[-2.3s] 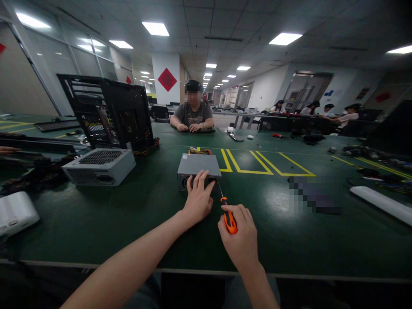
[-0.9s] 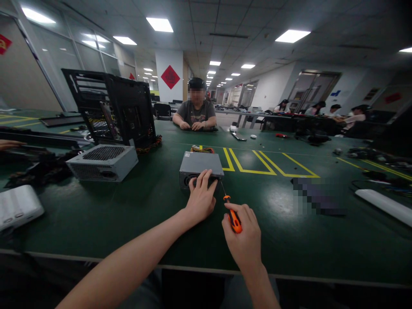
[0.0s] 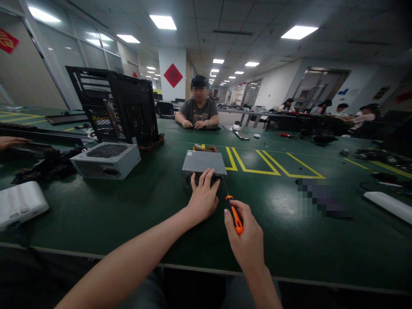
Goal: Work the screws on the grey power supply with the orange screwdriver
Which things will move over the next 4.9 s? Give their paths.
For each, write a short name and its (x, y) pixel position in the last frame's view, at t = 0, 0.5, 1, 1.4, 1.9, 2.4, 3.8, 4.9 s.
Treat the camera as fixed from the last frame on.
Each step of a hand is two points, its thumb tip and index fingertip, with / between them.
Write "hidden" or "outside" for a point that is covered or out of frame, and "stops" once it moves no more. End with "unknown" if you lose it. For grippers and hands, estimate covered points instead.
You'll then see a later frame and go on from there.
orange and black screwdriver: (233, 208) (233, 208) (234, 207) (234, 208) (235, 208) (236, 207) (241, 202) (241, 203)
right hand: (215, 219)/(219, 209) (215, 218)/(219, 209) (219, 220)/(220, 214) (220, 219)/(222, 212) (220, 218)/(223, 209) (222, 218)/(221, 211) (229, 215)/(228, 209) (228, 215)/(226, 211)

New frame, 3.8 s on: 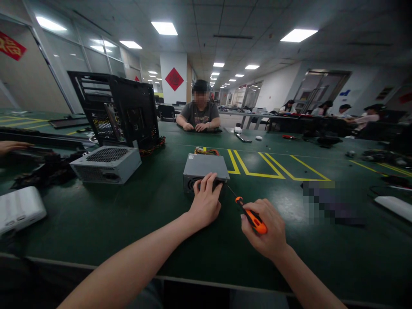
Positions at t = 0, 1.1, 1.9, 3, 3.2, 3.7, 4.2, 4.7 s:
right hand: (233, 223)/(233, 217) (233, 223)/(230, 219) (234, 226)/(233, 223) (229, 233)/(224, 228) (231, 231)/(228, 219) (230, 232)/(226, 224) stops

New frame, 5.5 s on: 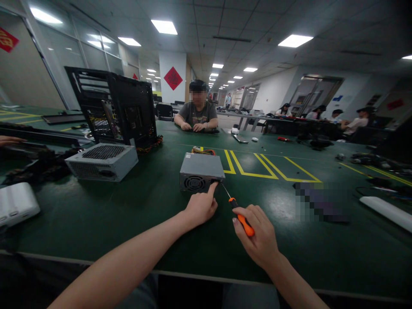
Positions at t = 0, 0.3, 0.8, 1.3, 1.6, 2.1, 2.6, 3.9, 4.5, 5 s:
left hand: (202, 206)/(204, 186) (203, 206)/(204, 187) (203, 206)/(204, 187) (202, 207)/(204, 186) (202, 207)/(203, 186) (203, 208)/(204, 187) (203, 208)/(204, 187) (200, 202)/(203, 187) (197, 200)/(203, 186) (194, 204)/(204, 186)

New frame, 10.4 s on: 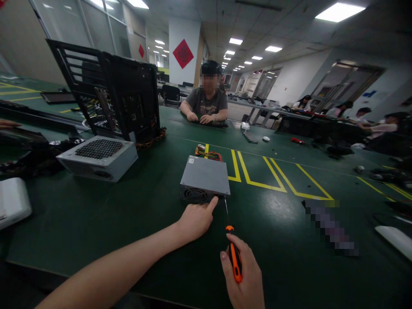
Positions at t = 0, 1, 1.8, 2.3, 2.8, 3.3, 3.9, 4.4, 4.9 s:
left hand: (197, 219)/(205, 202) (197, 218)/(205, 202) (203, 222)/(209, 203) stops

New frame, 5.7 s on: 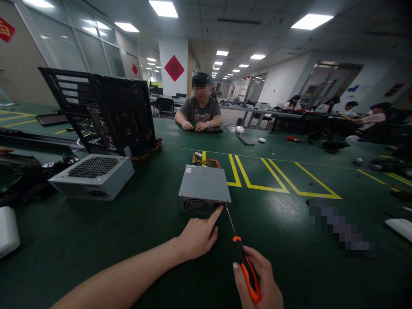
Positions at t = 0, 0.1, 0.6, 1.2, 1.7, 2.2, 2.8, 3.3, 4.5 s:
left hand: (205, 237)/(211, 212) (205, 237)/(210, 212) (204, 236)/(211, 217) (200, 228)/(206, 212) stops
right hand: (226, 272)/(232, 256) (226, 273)/(229, 258) (227, 273)/(231, 255) (227, 274)/(231, 255) (229, 275)/(229, 262) (222, 274)/(223, 259) (230, 271)/(227, 256) (224, 274)/(223, 258) (230, 272)/(231, 253)

